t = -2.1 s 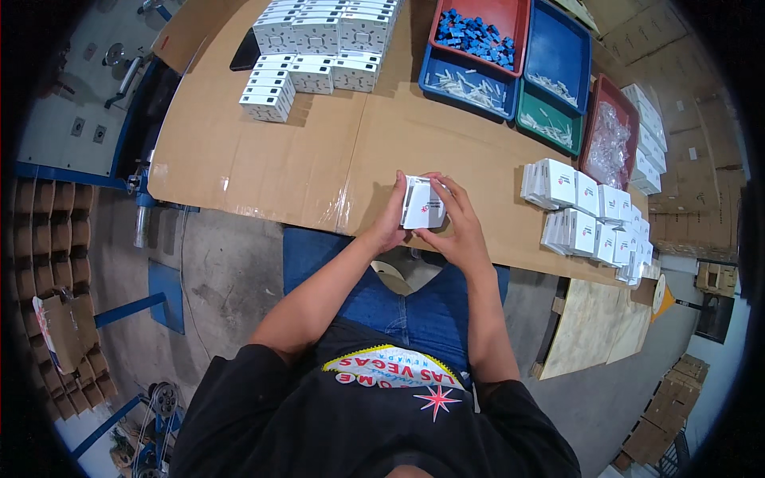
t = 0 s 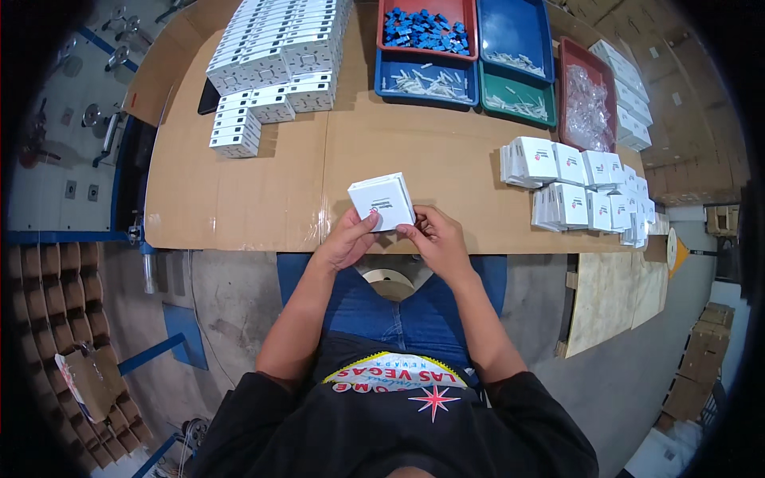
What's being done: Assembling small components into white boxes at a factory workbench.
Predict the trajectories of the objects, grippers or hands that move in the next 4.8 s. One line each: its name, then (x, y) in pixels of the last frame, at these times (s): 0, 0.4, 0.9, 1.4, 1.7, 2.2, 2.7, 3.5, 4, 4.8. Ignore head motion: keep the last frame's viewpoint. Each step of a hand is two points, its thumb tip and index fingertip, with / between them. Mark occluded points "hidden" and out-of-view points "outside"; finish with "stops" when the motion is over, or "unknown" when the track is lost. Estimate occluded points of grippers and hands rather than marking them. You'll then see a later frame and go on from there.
white plastic box base: (381, 197) (375, 196) (371, 197) (368, 200) (366, 198) (370, 200) (377, 210) (385, 218) (385, 220) (389, 206)
white box lid with logo: (381, 206) (376, 206) (374, 209) (370, 210) (367, 210) (372, 206) (388, 214) (395, 222) (392, 223) (392, 211)
left hand: (377, 214)/(386, 199) (371, 216)/(379, 197) (378, 222)/(378, 201) (374, 225)/(374, 201) (370, 225)/(369, 199) (378, 219)/(382, 194) (387, 217)/(393, 205) (364, 196)/(406, 202) (369, 198)/(407, 206) (384, 225)/(391, 216)
right hand: (402, 231)/(407, 214) (398, 225)/(403, 207) (396, 224)/(395, 207) (393, 225)/(397, 211) (393, 229)/(400, 212) (391, 221)/(386, 215) (390, 238)/(408, 182) (394, 248)/(398, 192) (391, 254)/(391, 195) (406, 231)/(412, 205)

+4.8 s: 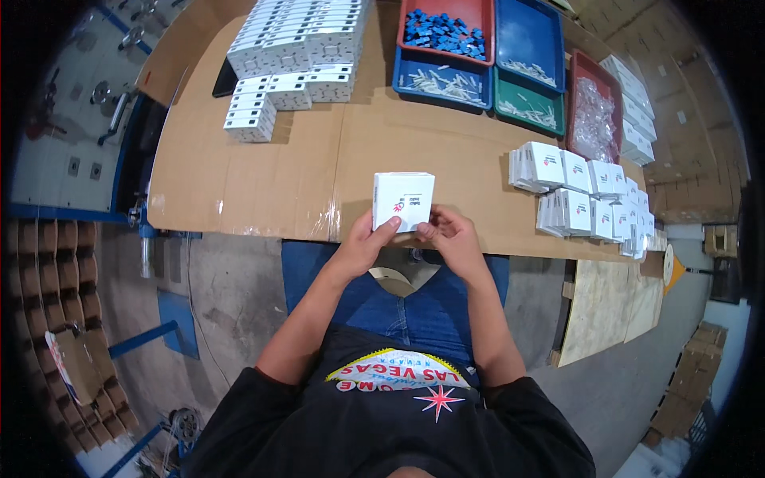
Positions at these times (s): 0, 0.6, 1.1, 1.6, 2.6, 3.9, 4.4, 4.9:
white plastic box base: (402, 198) (384, 207) (388, 219) (398, 222) (423, 224) (408, 206) (390, 205) (405, 220)
white box lid with logo: (404, 203) (386, 222) (388, 231) (397, 235) (421, 236) (407, 215) (396, 209) (411, 225)
left hand: (396, 217)/(402, 209) (379, 233)/(385, 209) (379, 241)/(385, 214) (390, 249)/(401, 219) (400, 232)/(403, 212) (401, 213)/(399, 198) (372, 177)/(407, 175) (385, 190)/(424, 204)
right hand: (417, 223)/(424, 199) (408, 239)/(415, 222) (412, 244)/(418, 204) (424, 240)/(424, 211) (435, 239)/(436, 215) (412, 223)/(416, 205) (403, 217)/(424, 184) (393, 243)/(405, 208)

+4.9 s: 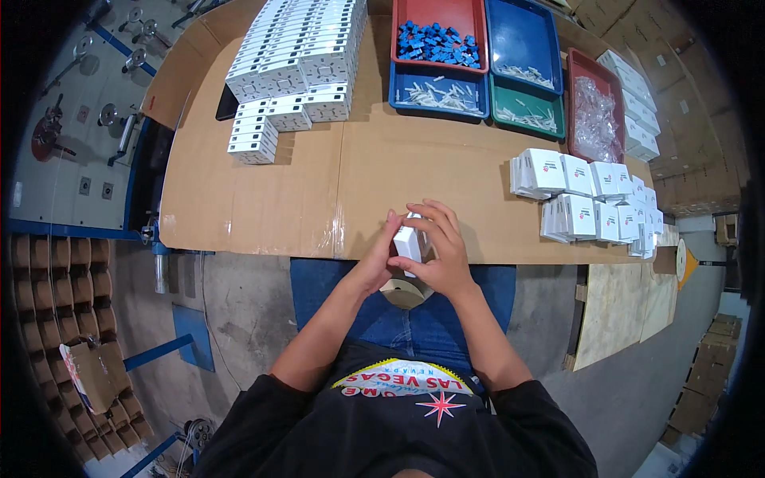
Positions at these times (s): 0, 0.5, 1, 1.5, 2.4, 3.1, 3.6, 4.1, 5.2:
white plastic box base: (405, 237) (411, 242) (404, 251) (395, 247) (389, 232) (397, 224) (395, 227) (382, 227) (398, 220)
white box lid with logo: (411, 241) (417, 244) (407, 253) (398, 248) (396, 238) (403, 230) (399, 234) (389, 231) (404, 224)
left hand: (384, 208)/(425, 219) (384, 212)/(433, 229) (381, 206)/(424, 217) (365, 211)/(409, 217) (362, 210)/(405, 205) (379, 212)/(408, 202) (375, 221)/(404, 208) (363, 221)/(386, 195) (371, 229)/(404, 199)
right hand: (393, 259)/(404, 225) (402, 237)/(411, 226) (389, 219)/(402, 221) (374, 221)/(386, 223) (401, 214)/(413, 200) (392, 250)/(401, 204) (389, 253)/(399, 214) (388, 252)/(418, 199) (390, 245)/(405, 208)

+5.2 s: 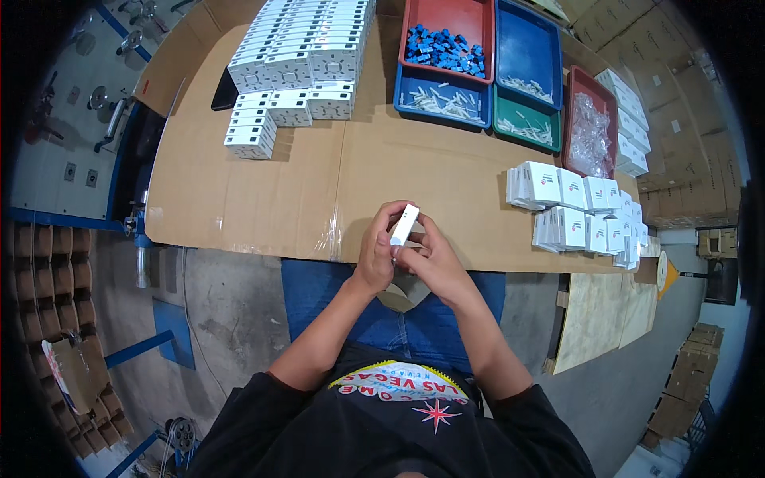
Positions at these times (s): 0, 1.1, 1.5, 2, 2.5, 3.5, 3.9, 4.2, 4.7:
white plastic box base: (403, 226) (389, 221) (397, 215) (405, 207) (408, 182) stops
white box lid with logo: (409, 229) (446, 231) (458, 215) (449, 205) stops
small blue connector: hidden hidden hidden hidden hidden (481, 76) (479, 132) (488, 154) (499, 198)
left hand: (378, 234)/(407, 204) (391, 207)/(404, 198) (400, 216)/(400, 197) (399, 206)/(388, 164) (398, 221)/(383, 167) (404, 213)/(382, 171) (401, 210)/(380, 167) stops
right hand: (393, 250)/(407, 213) (450, 227)/(445, 206) (460, 218)/(469, 200) (455, 211)/(466, 192) (467, 157)/(469, 149) (489, 80)/(483, 74) (495, 137)/(479, 124) (498, 164)/(484, 143) (517, 213)/(492, 166)

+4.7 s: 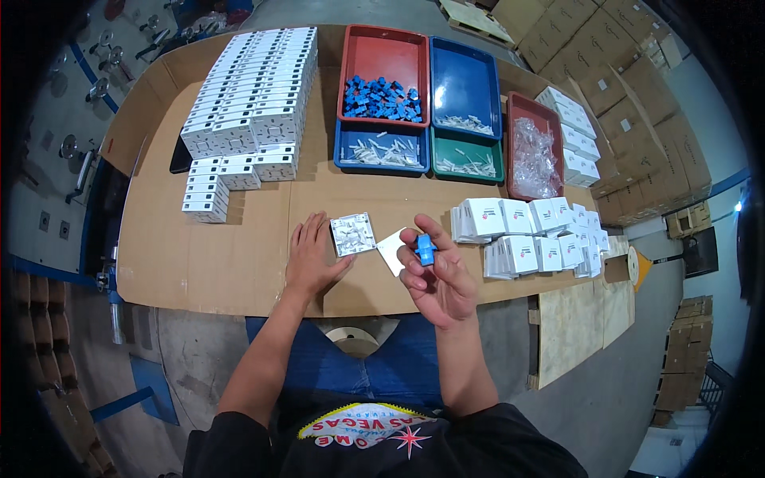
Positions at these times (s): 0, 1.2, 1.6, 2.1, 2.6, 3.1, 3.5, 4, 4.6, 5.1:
white plastic box base: (353, 234) (353, 234) (353, 234) (353, 234) (353, 234) (353, 234) (353, 234) (355, 235) (336, 262) (338, 273)
white box lid with logo: (398, 251) (398, 251) (398, 251) (398, 251) (398, 251) (398, 251) (398, 251) (409, 250) (416, 277) (415, 277)
small blue connector: (424, 249) (344, 225) (342, 226) (343, 227) (342, 226) (342, 227) (340, 228) (340, 225) (317, 249) (319, 259)
left hand: (350, 257)/(326, 220) (356, 258)/(333, 221) (356, 259)/(333, 221) (356, 259)/(333, 221) (355, 259)/(333, 220) (354, 259)/(333, 221) (354, 260)/(333, 223) (353, 255)/(332, 218) (339, 265)/(312, 239) (332, 267)/(335, 254)
right hand: (444, 260)/(417, 218) (350, 234)/(345, 217) (348, 235)/(342, 218) (349, 235)/(343, 220) (349, 234)/(343, 219) (349, 233)/(343, 221) (375, 231)/(375, 213) (413, 254)/(424, 248) (445, 261)/(410, 242) (443, 259)/(412, 253)

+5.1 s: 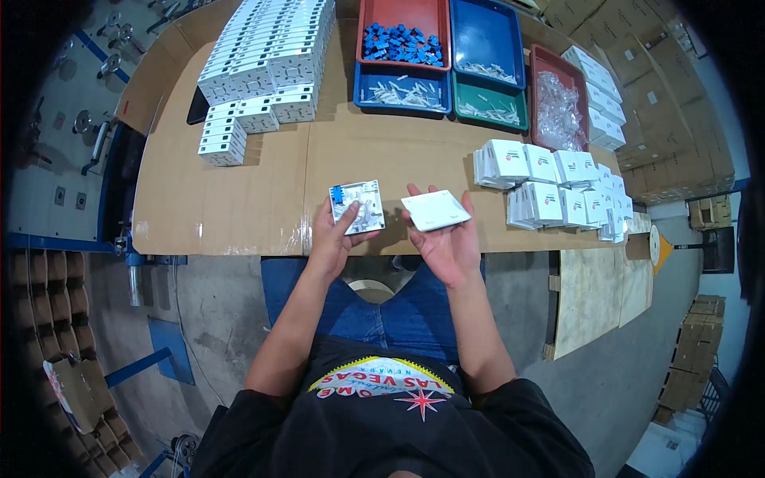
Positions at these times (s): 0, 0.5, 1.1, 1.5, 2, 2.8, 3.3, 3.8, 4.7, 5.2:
white plastic box base: (356, 208) (366, 208) (364, 206) (364, 211) (366, 213) (373, 211) (345, 206) (336, 208) (383, 240) (380, 244)
white box lid with logo: (435, 210) (426, 265) (424, 237) (381, 210) (358, 212) (359, 208) (341, 208) (339, 216) (378, 239) (374, 244)
small blue connector: (337, 195) (344, 199) (342, 197) (349, 197) (356, 194) (333, 190) (318, 187) (305, 205) (354, 242) (351, 249)
left hand: (350, 202)/(353, 191) (327, 198)/(354, 180) (328, 195)/(359, 174) (330, 197)/(360, 180) (335, 195)/(365, 181) (381, 225)/(372, 182) (342, 223)/(355, 188) (347, 236)/(350, 196) (366, 269)/(366, 227) (357, 263)/(364, 233)
right hand: (465, 195)/(433, 186) (450, 227)/(413, 232) (454, 266)/(427, 204) (387, 203)/(406, 190) (360, 208)/(391, 192) (362, 204)/(393, 186) (372, 230)/(367, 222) (365, 244)/(369, 226) (402, 250)/(398, 223) (399, 261)/(395, 226)

